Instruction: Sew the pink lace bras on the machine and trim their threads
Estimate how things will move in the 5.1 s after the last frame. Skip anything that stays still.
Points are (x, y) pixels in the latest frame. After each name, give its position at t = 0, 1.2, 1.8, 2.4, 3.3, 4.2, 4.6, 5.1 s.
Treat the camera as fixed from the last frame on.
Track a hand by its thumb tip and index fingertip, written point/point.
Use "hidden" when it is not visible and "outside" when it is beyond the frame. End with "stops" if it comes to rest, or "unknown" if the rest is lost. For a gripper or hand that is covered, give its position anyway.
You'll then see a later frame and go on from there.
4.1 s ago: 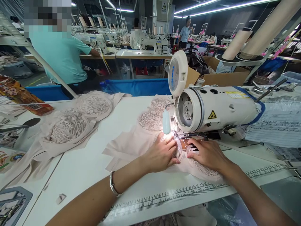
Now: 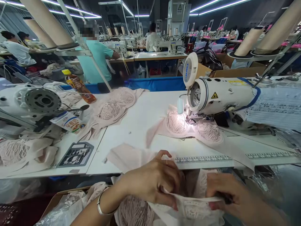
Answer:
pink lace bra: (181, 202) (189, 215) outside (203, 217) (186, 207) (175, 201) (175, 203) (189, 214)
orange and black thread snips: (225, 198) (219, 176) (220, 218) (223, 198) (208, 192) (226, 214) (244, 207) (248, 196)
left hand: (180, 205)/(164, 196) (167, 172)/(158, 177) (191, 175)/(180, 179) (204, 206)/(204, 193) (190, 188)/(189, 181) (177, 173)/(175, 176) (171, 175)/(170, 173) (174, 180)/(173, 182)
right hand: (207, 206)/(214, 209) (207, 175)/(216, 191) outside (205, 195)/(212, 204) (193, 184)/(192, 189) (205, 203)/(217, 224) (221, 196)/(222, 201) (225, 185)/(229, 185)

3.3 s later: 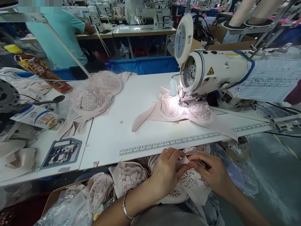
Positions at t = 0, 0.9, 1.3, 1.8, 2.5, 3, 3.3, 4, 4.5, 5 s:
pink lace bra: (184, 181) (175, 179) (175, 179) (186, 183) (189, 188) (198, 188) (201, 190) (205, 191) (204, 191) (202, 188)
orange and black thread snips: (203, 165) (218, 179) (233, 171) (236, 162) (256, 166) (235, 175) (244, 168) (244, 170) (240, 166) (236, 162)
left hand: (187, 164)/(185, 159) (175, 154)/(172, 157) (169, 156)/(167, 155) (172, 160)/(171, 162) (191, 184)/(186, 168) (215, 176)/(208, 183) (217, 175)/(211, 183) (224, 170)/(222, 170) (234, 166)/(219, 170) (230, 166)/(218, 169)
right hand: (189, 161)/(188, 165) (200, 174)/(210, 188) (214, 166)/(214, 170) (217, 157)/(220, 156) (230, 171)/(235, 175) (217, 175)/(217, 168) (226, 170)/(227, 173) (226, 166)/(231, 166) (237, 162)/(231, 167) (217, 158)/(220, 163)

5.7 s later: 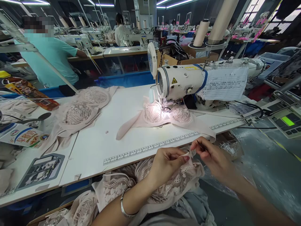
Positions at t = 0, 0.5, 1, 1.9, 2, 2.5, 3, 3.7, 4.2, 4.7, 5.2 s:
pink lace bra: (175, 182) (175, 182) (174, 181) (178, 182) (178, 182) (187, 186) (155, 191) (159, 180) (155, 184) (154, 165) (154, 165)
orange and black thread snips: (202, 149) (200, 155) (210, 160) (210, 178) (210, 178) (244, 201) (213, 170) (193, 168) (173, 141) (180, 110) (179, 118)
left hand: (194, 156)/(191, 162) (193, 158)/(189, 163) (188, 153)/(186, 158) (184, 152)/(181, 153) (184, 153)/(181, 154) (179, 147)/(181, 141) (126, 197)/(131, 197) (159, 203)/(154, 171) (153, 201)/(153, 179) (161, 123)/(162, 125) (159, 121)/(162, 122)
right hand: (196, 148)/(193, 155) (188, 152)/(188, 156) (198, 156)/(195, 163) (197, 183)/(208, 189) (197, 183)/(206, 189) (232, 210)/(240, 199) (200, 178)/(202, 183) (190, 169)/(194, 175) (172, 138)/(160, 139) (175, 108)/(176, 108) (181, 117)/(169, 115)

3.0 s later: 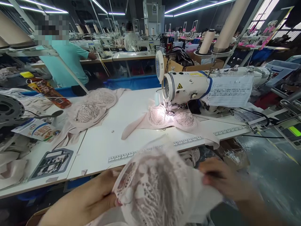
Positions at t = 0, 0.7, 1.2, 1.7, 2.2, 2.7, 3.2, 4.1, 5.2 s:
pink lace bra: (158, 191) (160, 183) (156, 187) (156, 167) stops
orange and black thread snips: (215, 175) (195, 173) (176, 144) (183, 114) (182, 122) (179, 123) (178, 125) (177, 121) (176, 122)
left hand: (130, 194)/(135, 195) (159, 206)/(155, 173) (154, 203)/(154, 181) (165, 126)/(166, 127) (163, 124)/(165, 125) (162, 124)/(167, 121) (159, 121)/(164, 121) (161, 117)/(164, 118) (166, 126)/(168, 119)
right hand: (202, 181)/(204, 188) (192, 174)/(196, 180) (175, 141)/(163, 141) (179, 112)/(180, 112) (185, 121)/(173, 119) (183, 121)/(169, 118) (183, 123)/(170, 119) (177, 121)/(176, 122) (181, 120)/(170, 118)

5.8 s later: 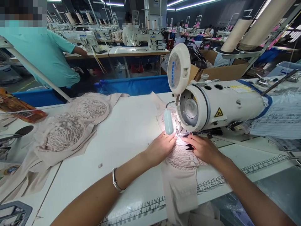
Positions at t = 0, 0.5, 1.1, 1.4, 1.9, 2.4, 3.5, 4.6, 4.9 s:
pink lace bra: (178, 143) (179, 143) (177, 143) (174, 144) (172, 142) (172, 141) (170, 138) (166, 128) (165, 127)
left hand: (167, 143)/(176, 138) (181, 153)/(181, 152) (177, 145)/(178, 147) (175, 144)/(174, 148) (170, 157)/(167, 162) (175, 149)/(176, 152) (176, 146)/(176, 147) (177, 147)/(177, 145) (174, 149)/(180, 148)
right hand: (196, 144)/(182, 139) (196, 144)/(182, 141) (195, 144)/(182, 145) (197, 144)/(182, 146) (198, 145)/(182, 146) (197, 144)/(183, 145) (191, 145)/(181, 144) (193, 144)/(180, 142) (189, 145)/(184, 148)

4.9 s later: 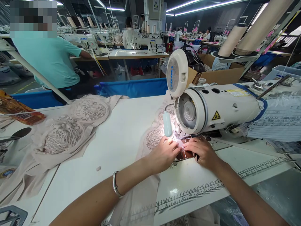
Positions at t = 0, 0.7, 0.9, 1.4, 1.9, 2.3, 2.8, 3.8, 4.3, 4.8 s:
pink lace bra: (164, 129) (158, 122) (156, 120) (157, 123) stops
pink lace bra: (75, 124) (75, 124) (75, 124) (70, 128) (70, 175) (179, 206) (177, 202) (166, 204) (167, 199) (193, 183)
orange and black thread snips: hidden hidden hidden (209, 175) (229, 205) (194, 207) (191, 188) (170, 198) (176, 191) (202, 163)
left hand: (173, 151)/(179, 150) (167, 139)/(174, 142) (169, 140)/(173, 140) (74, 147)/(77, 143) (22, 201)/(17, 213) (130, 158)/(132, 156) (171, 195)/(170, 207) (153, 170)/(155, 184) (122, 141)/(117, 137) (187, 183)/(188, 155)
right hand: (188, 148)/(183, 150) (198, 149)/(183, 147) (197, 149)/(183, 148) (205, 168)/(195, 166) (193, 192)/(185, 208) (183, 203)/(178, 213) (181, 179)/(184, 192) (167, 200)/(170, 205) (174, 191)/(174, 197) (198, 161)/(208, 169)

